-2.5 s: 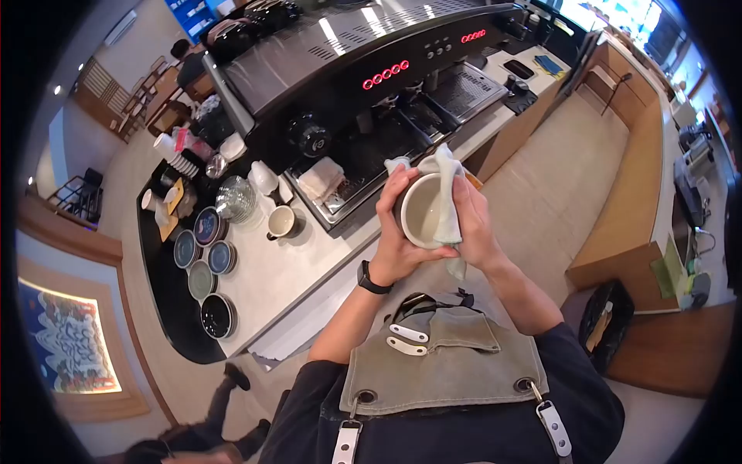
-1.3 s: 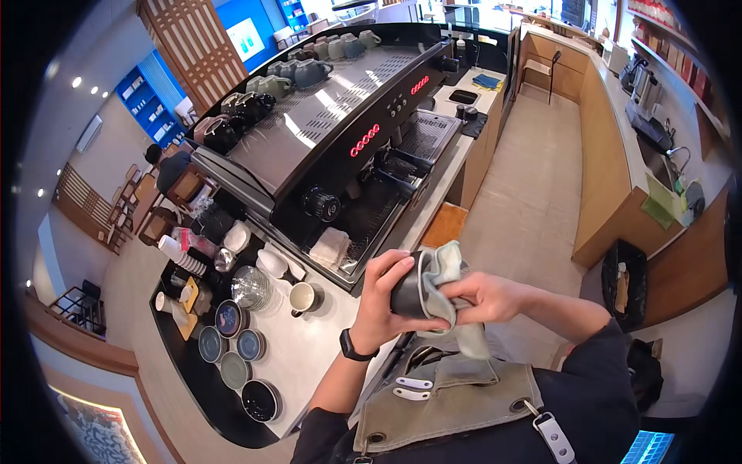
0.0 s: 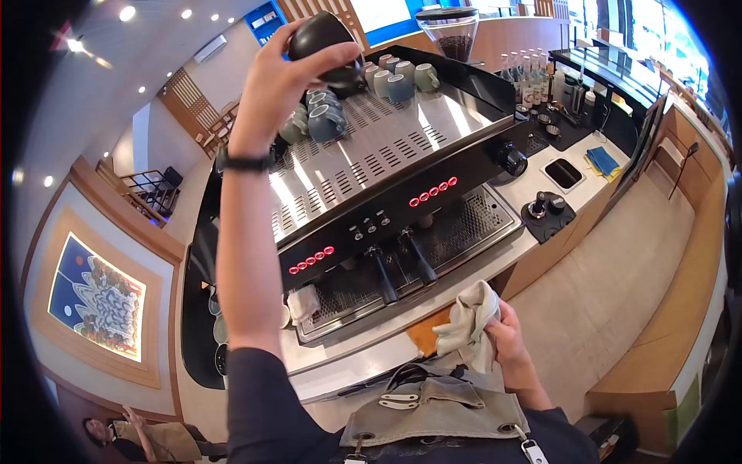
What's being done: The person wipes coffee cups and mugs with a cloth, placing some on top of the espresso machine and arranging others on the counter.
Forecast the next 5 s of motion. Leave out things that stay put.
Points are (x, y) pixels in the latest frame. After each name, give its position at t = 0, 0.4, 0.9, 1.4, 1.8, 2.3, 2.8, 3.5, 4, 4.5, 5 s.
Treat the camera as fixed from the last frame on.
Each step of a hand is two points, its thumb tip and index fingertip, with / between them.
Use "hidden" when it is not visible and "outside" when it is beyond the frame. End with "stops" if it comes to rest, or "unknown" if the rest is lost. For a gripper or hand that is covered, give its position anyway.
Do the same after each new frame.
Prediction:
dark mug with cream interior: (325, 49) (357, 76) (352, 87) stops
dark mug with cream interior: hidden hidden hidden hidden hidden hidden (298, 313) (288, 359) (270, 396) (331, 423) (348, 432)
pale green cloth: (470, 322) (528, 329) (540, 328) (538, 331) (538, 311) (484, 297) (340, 411) (316, 404) (243, 440) (337, 463) outside
left hand: (355, 54)/(321, 29) (366, 83)/(345, 64) (373, 88)/(348, 80) (375, 91)/(355, 82) (357, 43)/(339, 29) (174, 363)/(184, 318) (283, 325)/(261, 307) (248, 390)/(246, 355) (207, 420)/(225, 408) outside/(301, 461) outside
right hand: (481, 317)/(468, 296) (540, 323)/(536, 306) (555, 321)/(553, 306) (552, 326)/(551, 311) (566, 315)/(552, 295) (502, 296)/(497, 270) (321, 387)/(335, 367) (284, 418)/(292, 403) (236, 443)/(235, 433) (328, 463)/(311, 461) outside

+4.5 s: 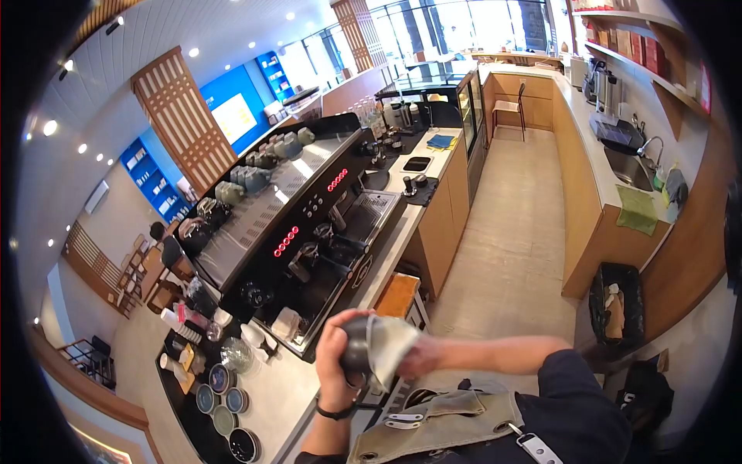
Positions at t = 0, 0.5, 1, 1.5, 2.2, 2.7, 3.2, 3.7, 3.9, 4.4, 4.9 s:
dark mug with cream interior: (363, 345) (391, 330) (372, 354) (350, 358) (280, 379) (287, 365) (314, 351) (360, 316) (392, 285) (429, 255) (387, 247)
pale green cloth: (392, 348) (416, 360) (385, 360) (369, 363) (312, 376) (321, 372) (336, 371) (405, 291) (419, 271) (427, 239) (417, 264)
left hand: (337, 332)/(357, 310) (405, 344)/(377, 307) (349, 344)/(367, 337) (319, 349)/(346, 341) (279, 381)/(271, 364) (281, 358)/(282, 342) (329, 363)/(305, 344) (325, 313)/(350, 293) (359, 285)/(367, 271) (451, 261)/(413, 238) (408, 249)/(370, 241)
right hand: (387, 365)/(370, 362) (410, 353)/(396, 348) (395, 380)/(382, 372) (383, 381)/(374, 379) (320, 391)/(313, 392) (318, 379)/(308, 376) (330, 350)/(327, 359) (402, 313)/(396, 292) (420, 285)/(410, 273) (432, 236)/(415, 242) (412, 249)/(401, 252)

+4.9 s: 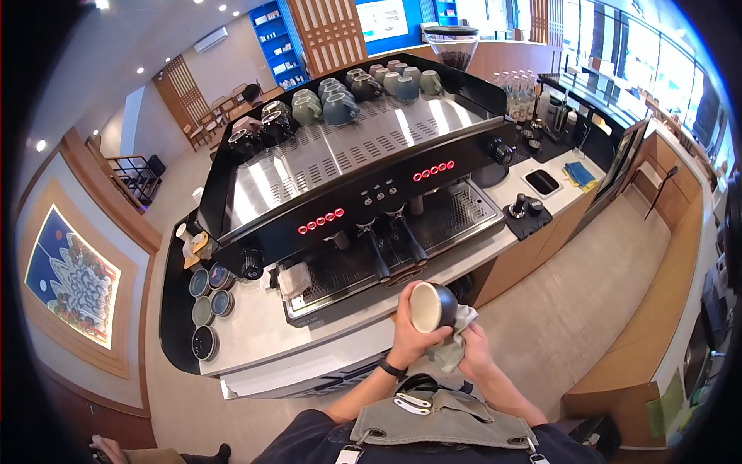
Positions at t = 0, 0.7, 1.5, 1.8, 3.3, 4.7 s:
dark mug with cream interior: (432, 307) (357, 311) (438, 138) (372, 87) (369, 95) hidden
pale green cloth: (452, 339) (382, 306) (383, 299) (380, 289) (357, 305) (361, 289)
left hand: (450, 330)/(420, 282) (356, 331)/(358, 294) (379, 287)/(378, 279) (364, 293)/(360, 286) (347, 309)/(342, 302) (361, 299)/(352, 288)
right hand: (460, 319)/(448, 310) (396, 313)/(404, 296) (446, 159)/(453, 108) (376, 102)/(384, 68) (367, 110)/(379, 89) (339, 95)/(335, 95)

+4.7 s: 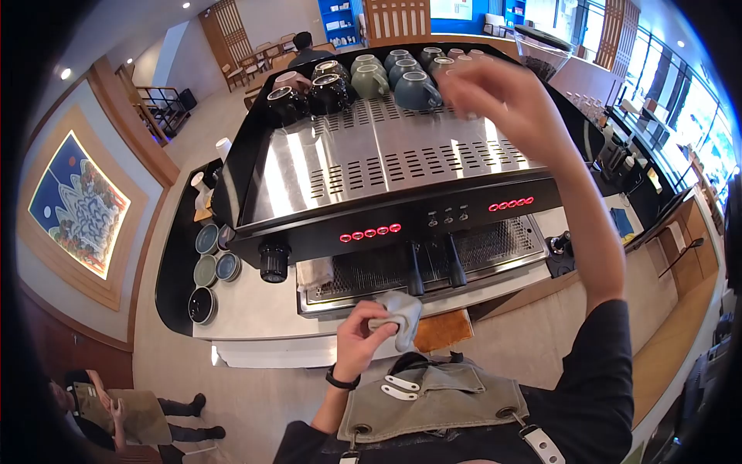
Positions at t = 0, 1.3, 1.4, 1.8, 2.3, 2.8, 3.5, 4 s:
pale green cloth: (398, 318) (379, 364) (369, 367) (321, 356) (273, 327) (301, 346) (342, 360) (368, 380)
left hand: (395, 330)/(388, 316) (347, 351)/(354, 349) (342, 379)/(350, 361) (275, 319)/(280, 315) (267, 326)/(265, 306) (298, 331)/(301, 329) (343, 358)/(347, 351) (369, 365)/(382, 347)
right hand: (455, 94)/(442, 87) (388, 355)/(376, 338) (370, 358)/(358, 341) (343, 350)/(331, 345) (272, 326)/(268, 315) (335, 365)/(338, 352) (354, 348)/(356, 342) (361, 347)/(366, 336)

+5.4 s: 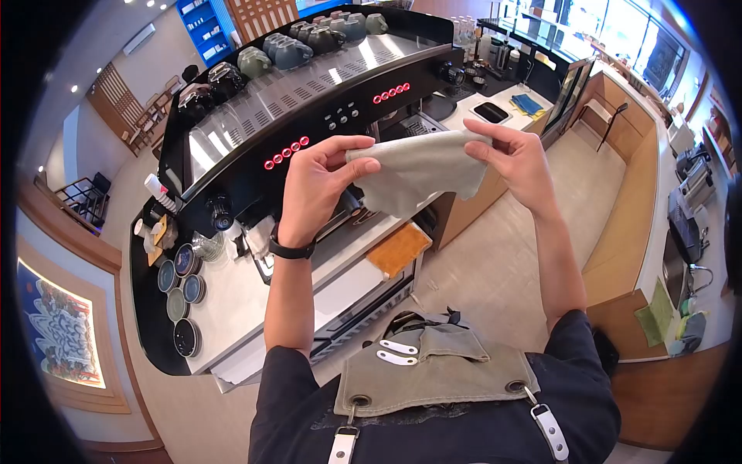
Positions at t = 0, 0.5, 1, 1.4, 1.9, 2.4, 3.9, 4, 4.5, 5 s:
pale green cloth: (417, 168) (409, 186) (412, 232) (401, 249) (369, 329) (343, 300) (355, 297) stops
small green espresso cup: (377, 23) (377, 23) hidden hidden hidden hidden (386, 25) (391, 26) outside (517, 7)
small blue espresso cup: (355, 29) (355, 29) (355, 29) (355, 29) (355, 29) (355, 29) (355, 29) (354, 28) (356, 23) outside
left hand: (378, 164)/(372, 143) (360, 171)/(354, 169) (376, 206)/(371, 214) (391, 236)/(386, 238) (328, 335)/(319, 334) (306, 314)/(296, 313) (356, 13)/(350, 8) (362, 24)/(352, 15) (362, 40)/(357, 32) (361, 14)/outside
right hand: (470, 148)/(467, 126) (461, 156)/(465, 154) (439, 203)/(440, 201) (430, 252)/(428, 214) (353, 312)/(343, 297) (339, 303)/(341, 286) (393, 31)/(379, 20) (399, 32)/(382, 22) outside (484, 6)/outside

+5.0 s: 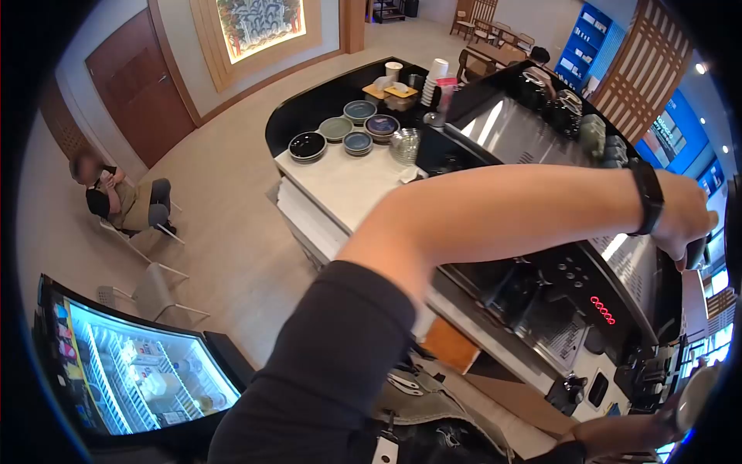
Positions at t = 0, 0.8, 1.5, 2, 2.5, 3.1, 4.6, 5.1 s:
small green espresso cup: hidden (338, 213) (357, 164) stops
small blue espresso cup: (696, 247) (269, 234) (335, 158) stops
pair of small gray espresso cups: hidden hidden hidden hidden hidden (654, 207) (704, 267) (362, 171)
left hand: (676, 270)/(691, 236) (274, 238)/(267, 226) (340, 165)/(338, 146) (326, 158)/(327, 134) (350, 161)/(357, 156) (397, 221)/(398, 221) (409, 231)/(415, 231) (329, 207)/(384, 198)

